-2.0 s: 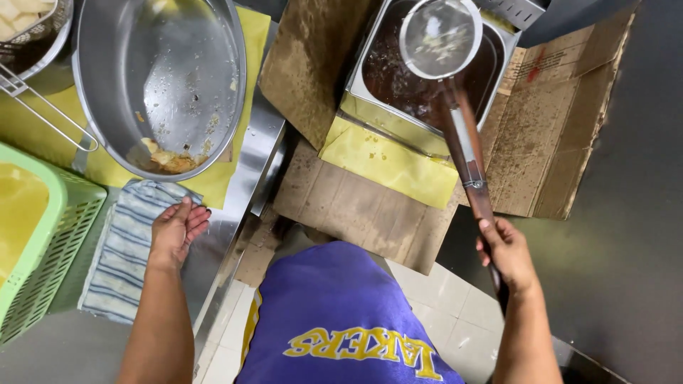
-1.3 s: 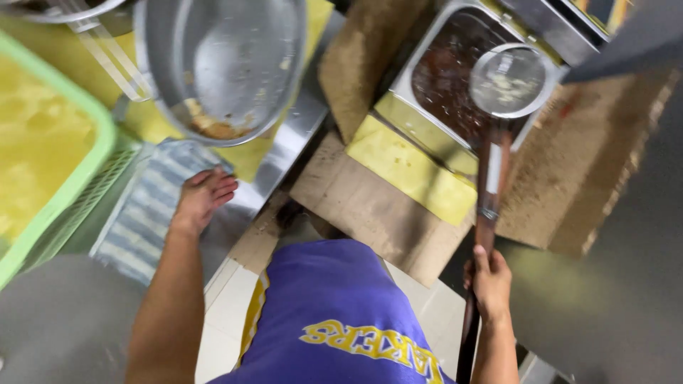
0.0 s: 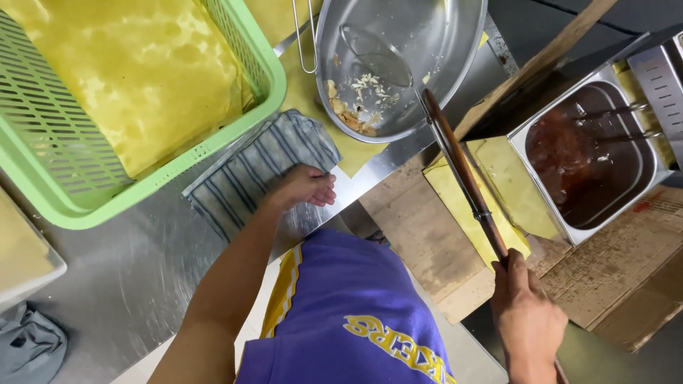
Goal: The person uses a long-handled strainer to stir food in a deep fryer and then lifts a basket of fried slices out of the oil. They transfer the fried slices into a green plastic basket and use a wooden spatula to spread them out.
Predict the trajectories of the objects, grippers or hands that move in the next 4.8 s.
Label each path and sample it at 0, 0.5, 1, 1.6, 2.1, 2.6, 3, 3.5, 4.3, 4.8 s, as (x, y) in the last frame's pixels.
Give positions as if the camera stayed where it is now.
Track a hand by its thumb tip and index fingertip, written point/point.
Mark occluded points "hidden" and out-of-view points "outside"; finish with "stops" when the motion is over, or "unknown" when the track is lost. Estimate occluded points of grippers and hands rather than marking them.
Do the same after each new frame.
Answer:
mesh strainer with long wooden handle: (479, 209) (469, 203) (588, 258) outside outside (613, 238) (588, 232) (622, 237) outside (656, 266)
right hand: (497, 264)/(516, 258) (476, 257)/(476, 252) (571, 305)/(565, 295) outside outside (629, 263)/(619, 265) (584, 264)/(593, 264) (641, 268)/(644, 268) outside (675, 301)/(677, 305)

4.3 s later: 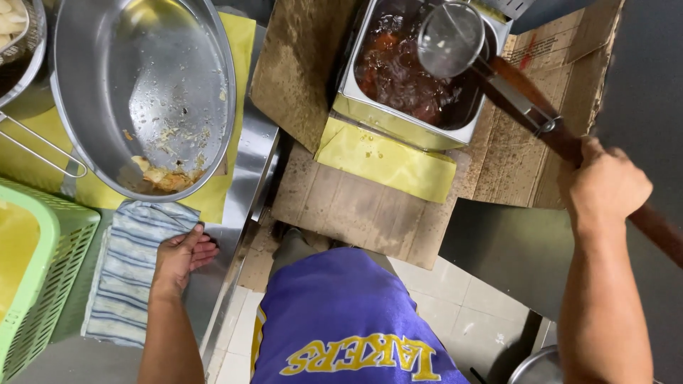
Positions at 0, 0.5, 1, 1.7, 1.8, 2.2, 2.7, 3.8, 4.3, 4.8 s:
mesh strainer with long wooden handle: (545, 125) (517, 130) (477, 134) (561, 106) (552, 106) (519, 131) (494, 138) (491, 135) (483, 145) (558, 115)
right hand: (568, 159)/(582, 149) (545, 154)/(554, 153) (491, 162)/(501, 152) (594, 135)/(604, 112) (584, 130)/(589, 105) (557, 151)/(583, 155) (518, 168)/(524, 144) (514, 163)/(518, 151) (503, 178)/(511, 162) (592, 144)/(599, 122)

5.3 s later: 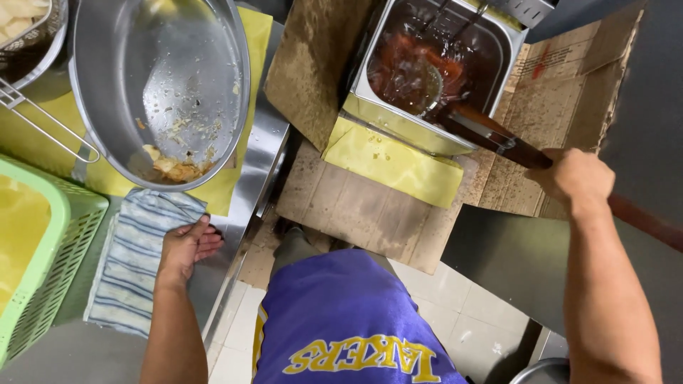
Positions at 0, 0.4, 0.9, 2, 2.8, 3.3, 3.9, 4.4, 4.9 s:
mesh strainer with long wooden handle: (505, 145) (477, 151) (451, 190) (536, 148) (479, 171) (503, 185) (534, 176) (485, 191) (481, 192)
right hand: (526, 172)/(536, 161) (491, 184)/(501, 169) (442, 227)/(451, 225) (572, 173)/(555, 143) (493, 211)/(497, 188) (495, 226)/(512, 206) (524, 215)/(549, 191) (471, 227)/(493, 210) (470, 227)/(492, 211)

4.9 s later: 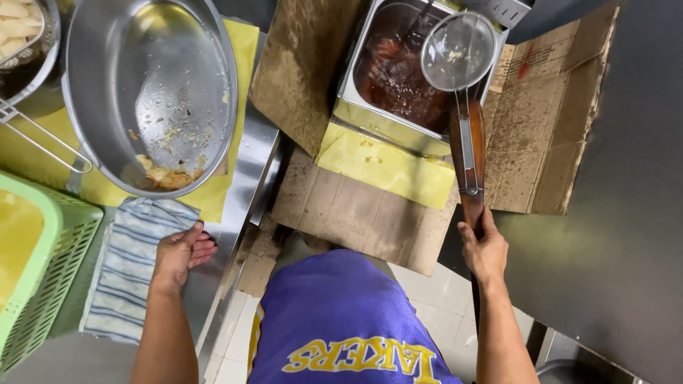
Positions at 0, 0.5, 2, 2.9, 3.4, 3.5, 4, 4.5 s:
mesh strainer with long wooden handle: (471, 188) (456, 194) (310, 167) (493, 151) (493, 144) (497, 137) (518, 128) (525, 158)
right hand: (461, 223)/(483, 207) (447, 229)/(451, 222) (333, 210)/(334, 174) (522, 181)/(519, 161) (517, 172)/(519, 155) (521, 165)/(521, 146) (549, 152)/(539, 131) (571, 183)/(550, 162)

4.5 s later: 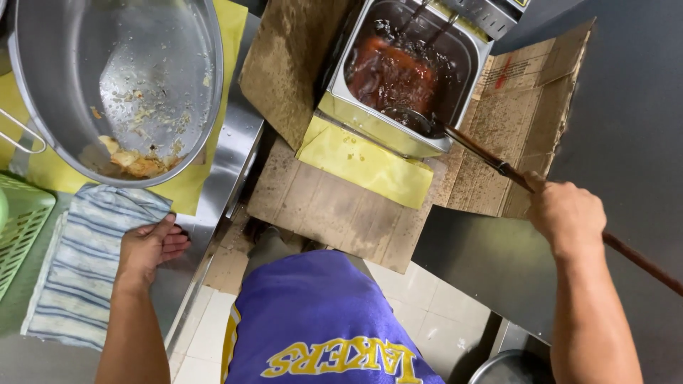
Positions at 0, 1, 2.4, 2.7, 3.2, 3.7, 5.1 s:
mesh strainer with long wooden handle: (502, 167) (476, 164) (470, 197) (478, 207) (490, 205) (498, 203) (453, 142)
right hand: (542, 193)/(523, 172) (496, 194)/(495, 176) (467, 232)/(476, 219) (472, 239)/(482, 228) (484, 238)/(494, 227) (493, 237)/(496, 225) (470, 166)/(469, 156)

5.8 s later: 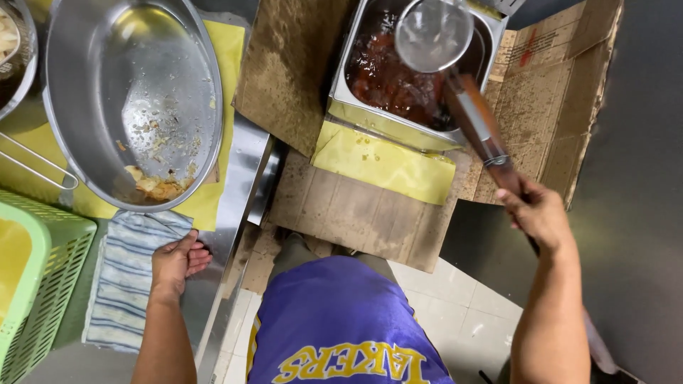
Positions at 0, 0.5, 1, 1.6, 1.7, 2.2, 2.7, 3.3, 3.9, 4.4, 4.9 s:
mesh strainer with long wooden handle: (495, 160) (562, 155) (588, 156) (502, 180) (501, 180) (406, 169) (310, 198) (270, 178) (225, 212) (243, 208) (248, 203)
left hand: (198, 232)/(202, 245) (197, 232)/(202, 245) (196, 232)/(200, 245) (194, 230)/(201, 244) (195, 231)/(201, 245) (191, 236)/(203, 244) (187, 237)/(199, 250) (189, 237)/(199, 250) (188, 239)/(198, 249) (238, 282)/(244, 285) (56, 209)/(38, 197)
right hand: (499, 193)/(507, 173) (562, 194)/(576, 171) (579, 198)/(600, 171) (492, 214)/(516, 196) (486, 209)/(513, 191) (410, 217)/(421, 186) (340, 242)/(335, 206) (295, 232)/(293, 199) (265, 284)/(280, 223) (327, 301)/(329, 276) (328, 299)/(337, 279)

